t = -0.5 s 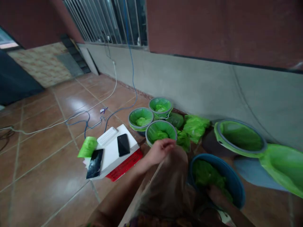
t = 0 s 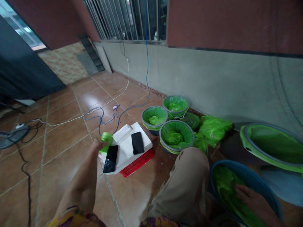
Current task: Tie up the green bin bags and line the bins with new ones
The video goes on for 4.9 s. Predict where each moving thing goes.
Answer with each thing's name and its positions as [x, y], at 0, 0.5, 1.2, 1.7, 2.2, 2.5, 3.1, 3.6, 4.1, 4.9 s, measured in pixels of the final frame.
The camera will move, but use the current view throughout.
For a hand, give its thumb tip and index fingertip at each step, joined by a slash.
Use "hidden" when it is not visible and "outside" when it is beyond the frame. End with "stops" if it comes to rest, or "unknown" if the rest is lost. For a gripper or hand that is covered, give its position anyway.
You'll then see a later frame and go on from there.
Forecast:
roll of green bin bags: [106, 141] [133, 135] outside outside outside outside outside outside outside outside
crumpled green bin bag: [235, 186] [243, 187] stops
left hand: [108, 142]/[100, 140] [140, 139]/[143, 136] [271, 181]/outside [249, 170]/[276, 188] [241, 170]/[239, 168] [259, 176]/[246, 164] [247, 172]/[255, 171] [248, 172]/[253, 171] [252, 173]/[255, 174] [249, 170]/[248, 172]

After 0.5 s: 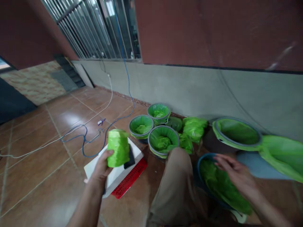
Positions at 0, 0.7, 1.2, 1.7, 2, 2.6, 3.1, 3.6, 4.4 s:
roll of green bin bags: [118, 148] outside [280, 188] [255, 172] [268, 187] [253, 185] [258, 184] [260, 186] [263, 188]
new flat green bin bag: hidden hidden outside [271, 210] [281, 211] [292, 223] outside outside outside
left hand: [127, 151]/[130, 147] [232, 163]/[259, 176] [218, 158]/[239, 169] [213, 160]/[213, 158] [225, 161]/[217, 154] [219, 161]/[224, 158] [220, 160]/[223, 159] [222, 161]/[224, 161] [219, 158]/[219, 160]
right hand: [214, 158]/[210, 156] outside outside outside [280, 175]/[268, 164] [229, 165]/[223, 166] [233, 164]/[227, 166] [227, 162]/[221, 162] [231, 161]/[221, 159]

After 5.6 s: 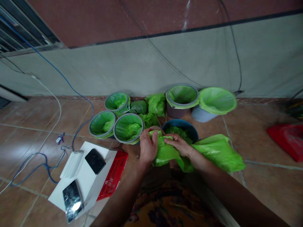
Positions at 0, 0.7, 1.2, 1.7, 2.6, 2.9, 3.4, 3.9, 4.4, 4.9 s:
roll of green bin bags: [156, 149] [156, 148] [155, 148] [154, 150] [152, 155] [152, 155] [153, 157] [154, 158] [151, 159] [153, 160]
new flat green bin bag: [208, 153] [211, 155] [211, 156] [201, 160] [202, 165] [201, 163] [202, 164] [203, 164] [202, 165] [200, 167]
right hand: [164, 141]/[163, 144] [164, 142]/[163, 143] [164, 142]/[163, 143] [163, 158]/[159, 151] [161, 154]/[161, 154] [158, 147]/[159, 149] [158, 148]/[157, 149] [158, 146]/[157, 148] [157, 148]/[155, 143] [157, 150]/[154, 141]

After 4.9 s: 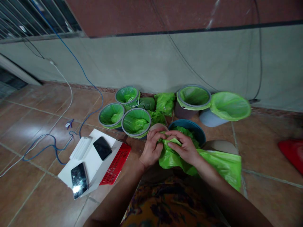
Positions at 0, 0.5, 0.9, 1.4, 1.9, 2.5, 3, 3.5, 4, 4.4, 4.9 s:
roll of green bin bags: [162, 153] [163, 154] [163, 154] [162, 154] [156, 157] [151, 159] [151, 157] [151, 160] [151, 161] [151, 162] [149, 164]
new flat green bin bag: [212, 164] [209, 161] [208, 160] [207, 163] [206, 169] [190, 180] [186, 177] [186, 180] [186, 182] [185, 182] [186, 185]
left hand: [161, 143]/[166, 141] [163, 141]/[165, 143] [164, 141]/[165, 143] [161, 138]/[162, 140] [160, 137]/[161, 139] [163, 140]/[166, 141] [163, 140]/[164, 142] [164, 141]/[164, 143] stops
right hand: [168, 143]/[166, 135] [169, 142]/[166, 137] [166, 139]/[166, 142] [167, 136]/[167, 140] [164, 138]/[163, 140] [164, 160]/[165, 158] [167, 160]/[167, 162] [169, 164]/[167, 162] [170, 164]/[169, 164] [172, 166]/[171, 165] [171, 167]/[167, 164]

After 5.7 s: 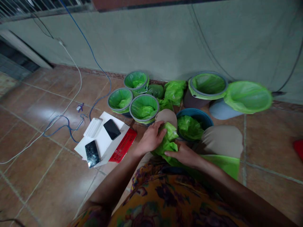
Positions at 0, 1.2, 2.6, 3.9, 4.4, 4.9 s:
new flat green bin bag: [208, 166] [213, 169] [216, 175] [187, 156] [185, 156] [204, 149]
left hand: [165, 130]/[165, 122] [174, 137]/[167, 126] [171, 136]/[164, 125] unknown

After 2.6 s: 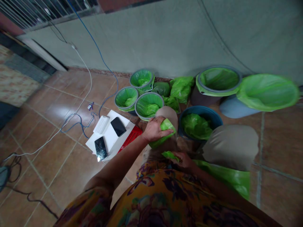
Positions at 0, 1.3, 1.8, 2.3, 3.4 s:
roll of green bin bags: [163, 131] hidden hidden hidden [109, 129]
new flat green bin bag: [220, 175] [190, 155] [187, 154] [207, 147] [217, 142]
right hand: [168, 157]/[168, 162] [177, 137]/[177, 143] [175, 138]/[176, 145] [180, 121]/[178, 127] [213, 124]/[213, 126]

